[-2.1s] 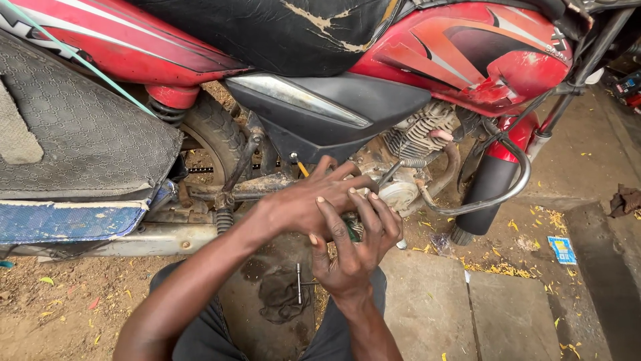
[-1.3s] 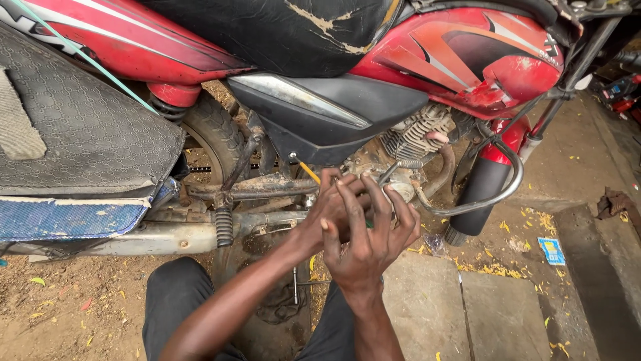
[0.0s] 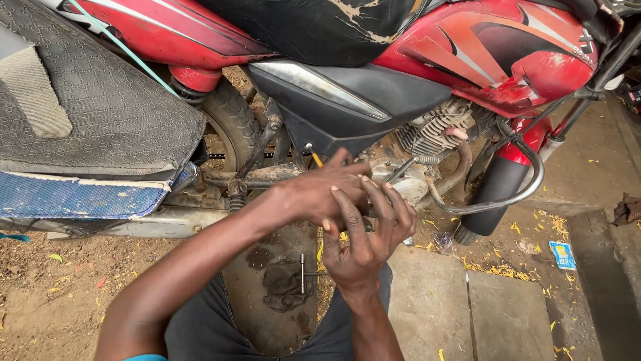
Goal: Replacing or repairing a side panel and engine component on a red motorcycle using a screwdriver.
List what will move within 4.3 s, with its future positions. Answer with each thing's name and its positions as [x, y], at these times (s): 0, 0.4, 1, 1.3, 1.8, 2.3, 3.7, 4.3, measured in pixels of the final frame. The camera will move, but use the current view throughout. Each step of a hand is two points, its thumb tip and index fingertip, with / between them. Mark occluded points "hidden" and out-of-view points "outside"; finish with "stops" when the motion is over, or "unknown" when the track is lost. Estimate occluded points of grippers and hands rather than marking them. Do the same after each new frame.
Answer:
screwdriver with green handle and yellow shaft: [338, 189] [339, 191] [336, 189] [341, 193] [347, 191] [342, 194] [331, 202] [347, 194]
left hand: [351, 223]/[366, 212] [369, 192]/[364, 194] [354, 220]/[350, 212] [375, 184]/[360, 191] [366, 213]/[369, 192] [357, 216]/[355, 202] [345, 234]/[346, 221] [334, 223]/[339, 183]
right hand: [325, 221]/[335, 193] [322, 218]/[332, 194] [326, 215]/[335, 191] [346, 225]/[357, 212] [369, 232]/[382, 228] [347, 238]/[363, 228] [377, 259]/[351, 257] [369, 264]/[358, 261]

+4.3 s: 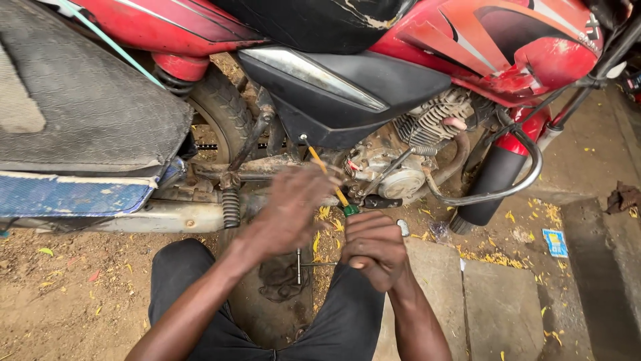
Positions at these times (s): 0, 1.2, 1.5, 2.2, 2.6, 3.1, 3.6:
screwdriver with green handle and yellow shaft: [338, 191] [318, 188] [327, 185] [335, 190] [336, 184] [341, 184] [341, 184]
left hand: [325, 218]/[330, 177] [331, 217]/[335, 208] [347, 215]/[346, 202] [347, 222]/[352, 206] [341, 215]/[350, 200] [337, 218]/[337, 203] [325, 215]/[323, 207]
right hand: [358, 265]/[348, 259] [355, 252]/[333, 255] [355, 242]/[336, 244] [379, 243]/[350, 245] [362, 242]/[349, 247] [352, 247]/[334, 246] [322, 251]/[304, 243]

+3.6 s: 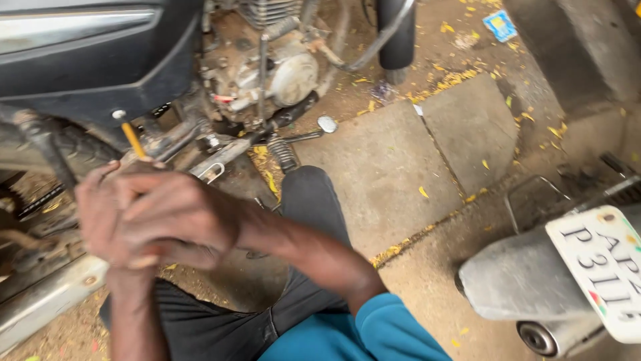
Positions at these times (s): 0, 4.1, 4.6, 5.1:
screwdriver with green handle and yellow shaft: [140, 152] [114, 137] [104, 129] [110, 131]
left hand: [163, 195]/[160, 185] [140, 207]/[145, 189] unknown
right hand: [142, 260]/[137, 254] [107, 207]/[105, 199] [85, 236]/[49, 220] [85, 244]/[71, 199]

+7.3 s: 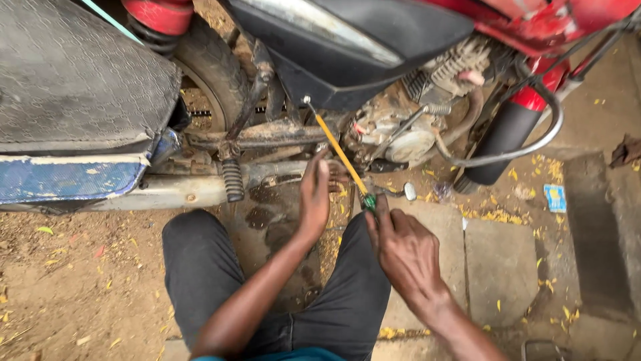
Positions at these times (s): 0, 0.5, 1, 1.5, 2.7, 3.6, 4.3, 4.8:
screwdriver with green handle and yellow shaft: [347, 163] [350, 167] [354, 167] [348, 158] [366, 157] [386, 152] [392, 149] [399, 154]
left hand: [329, 164]/[326, 145] [337, 143]/[351, 145] [334, 141]/[352, 142] [299, 119]/[308, 98] [300, 104]/[294, 99] [300, 105]/[296, 100] [299, 103]/[292, 100] [270, 117]/[276, 102]
right hand: [373, 216]/[383, 196] [371, 218]/[369, 203] [375, 217]/[381, 191] [379, 211]/[380, 184] [391, 210]/[395, 187] [412, 221]/[415, 195] [416, 220]/[419, 194] [418, 214]/[423, 191]

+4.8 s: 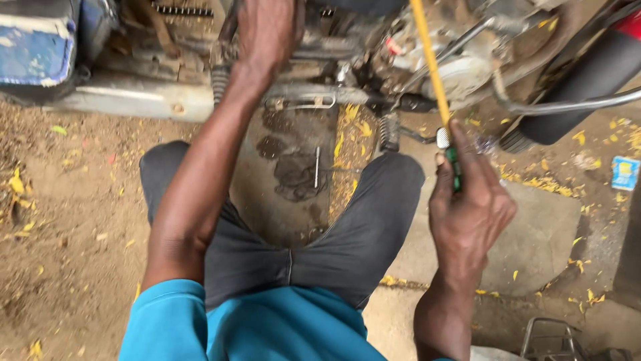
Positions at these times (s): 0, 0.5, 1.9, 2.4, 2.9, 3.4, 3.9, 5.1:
screwdriver with green handle and yellow shaft: [433, 70] [438, 75] hidden hidden [505, 55] [351, 138] outside outside
left hand: [278, 12]/outside [270, 50]/[267, 38] [229, 103]/[230, 111] [243, 129]/[244, 131] [243, 147]/[238, 141] [344, 207]/[336, 196] outside outside

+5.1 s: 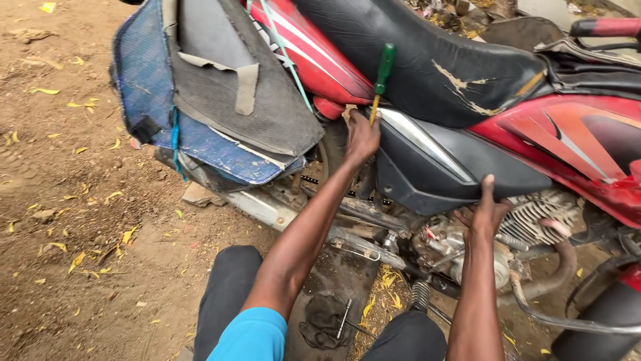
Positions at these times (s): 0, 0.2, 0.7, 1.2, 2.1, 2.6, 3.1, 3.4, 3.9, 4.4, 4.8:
screwdriver with green handle and yellow shaft: [375, 108] [374, 110] [361, 113] [358, 116] [364, 121] [361, 125] [357, 124] [352, 119] [346, 111] [342, 102] [347, 108]
left hand: [380, 112]/[358, 114] [379, 109]/[358, 113] [369, 108]/[361, 108] [367, 109]/[361, 114] [372, 115]/[361, 114] [370, 116]/[362, 112] [370, 116]/[357, 109] [365, 111]/[351, 108] [361, 106]/[355, 109] [357, 99]/[350, 99] [360, 108]/[343, 99]
right hand: [488, 176]/[503, 195] [486, 169]/[504, 190] [457, 137]/[500, 113] [408, 121]/[449, 58] [417, 119]/[457, 62] [416, 119]/[456, 62] [504, 175]/[530, 193] [508, 169]/[520, 183] [511, 171]/[520, 183] [512, 169]/[516, 178] [510, 170]/[522, 176]

